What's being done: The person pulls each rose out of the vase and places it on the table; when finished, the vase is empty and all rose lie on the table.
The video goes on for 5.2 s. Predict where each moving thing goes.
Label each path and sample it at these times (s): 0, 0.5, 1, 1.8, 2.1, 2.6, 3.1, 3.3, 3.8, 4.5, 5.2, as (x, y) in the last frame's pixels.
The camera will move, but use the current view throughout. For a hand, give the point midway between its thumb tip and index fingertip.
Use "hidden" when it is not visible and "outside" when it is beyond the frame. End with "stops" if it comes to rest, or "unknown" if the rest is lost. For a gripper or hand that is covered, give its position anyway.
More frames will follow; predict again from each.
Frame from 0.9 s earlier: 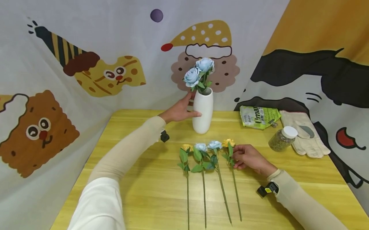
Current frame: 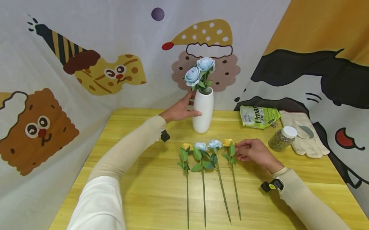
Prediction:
light blue rose: (205, 64) (205, 64) (205, 64) (205, 64) (206, 64) (210, 61) (234, 59) (243, 62) (262, 70) (294, 98) (316, 105)
right hand: (237, 149) (235, 135) (229, 119) (213, 81) (207, 80) (209, 80) (221, 77) (228, 78) (240, 81) (266, 95) (285, 113)

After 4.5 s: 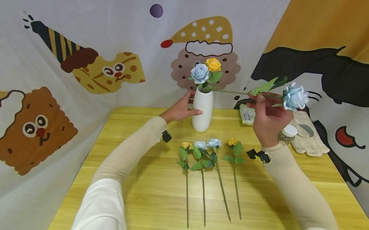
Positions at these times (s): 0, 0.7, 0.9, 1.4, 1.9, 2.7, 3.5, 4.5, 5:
light blue rose: (295, 97) (318, 103) (303, 101) (270, 115) (250, 132) (238, 141) stops
right hand: (266, 94) (286, 112) (281, 116) (266, 131) (253, 145) (241, 155) (244, 158) (246, 130) (236, 112)

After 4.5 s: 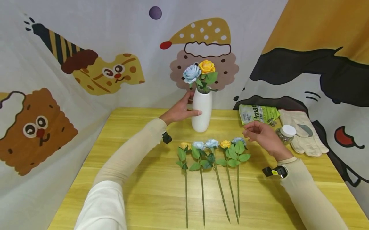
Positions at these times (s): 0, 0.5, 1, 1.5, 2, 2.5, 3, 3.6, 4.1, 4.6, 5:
yellow rose: (206, 67) (206, 67) (206, 67) (206, 67) (207, 71) (217, 63) (230, 57) (275, 65) (303, 89) (313, 95) (297, 96)
right hand: (245, 130) (235, 112) (222, 92) (212, 82) (205, 85) (215, 80) (222, 74) (250, 76) (275, 90) (291, 99) (284, 109)

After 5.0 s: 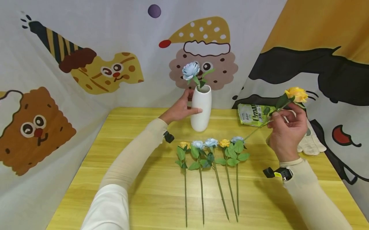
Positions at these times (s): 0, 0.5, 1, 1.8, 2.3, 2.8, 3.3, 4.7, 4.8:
yellow rose: (296, 95) (268, 107) (255, 124) (246, 138) stops
right hand: (283, 108) (269, 121) (261, 136) (250, 150) (248, 151) (250, 146) (250, 132) (205, 80) (202, 80)

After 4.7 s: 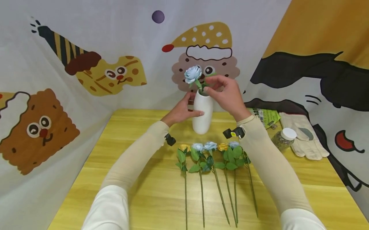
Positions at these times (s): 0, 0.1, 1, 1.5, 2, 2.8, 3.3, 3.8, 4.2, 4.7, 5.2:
light blue rose: (193, 74) (193, 74) (201, 68) (226, 61) (253, 64) (293, 82) (322, 105) (317, 113) (313, 119) (286, 123) (266, 135)
right hand: (206, 84) (204, 83) (203, 82) (219, 73) (239, 73) (270, 84) (294, 104) (298, 119) (297, 127) (284, 137) (270, 146)

